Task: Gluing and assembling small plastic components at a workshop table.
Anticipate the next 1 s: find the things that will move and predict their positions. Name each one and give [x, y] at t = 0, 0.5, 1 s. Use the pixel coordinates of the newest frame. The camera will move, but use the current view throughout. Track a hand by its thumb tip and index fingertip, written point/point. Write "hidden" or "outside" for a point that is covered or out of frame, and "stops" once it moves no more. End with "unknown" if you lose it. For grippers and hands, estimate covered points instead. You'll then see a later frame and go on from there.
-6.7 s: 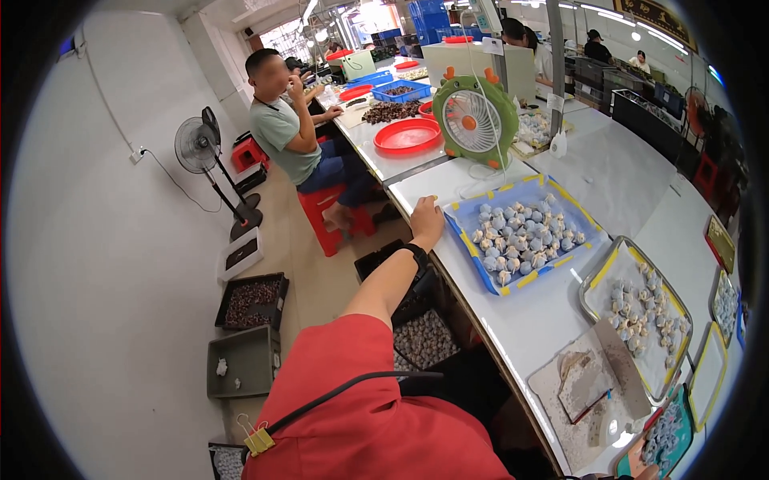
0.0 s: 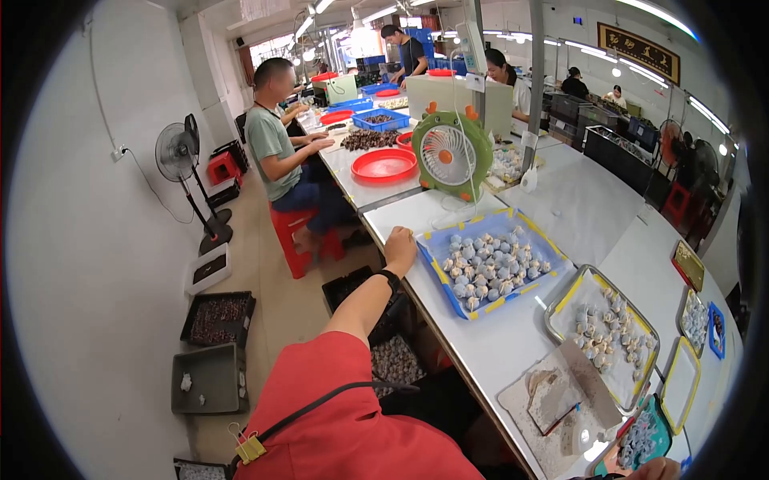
left hand: [410, 235]/[411, 234] [406, 137]/[396, 115] [404, 126]/[396, 106]

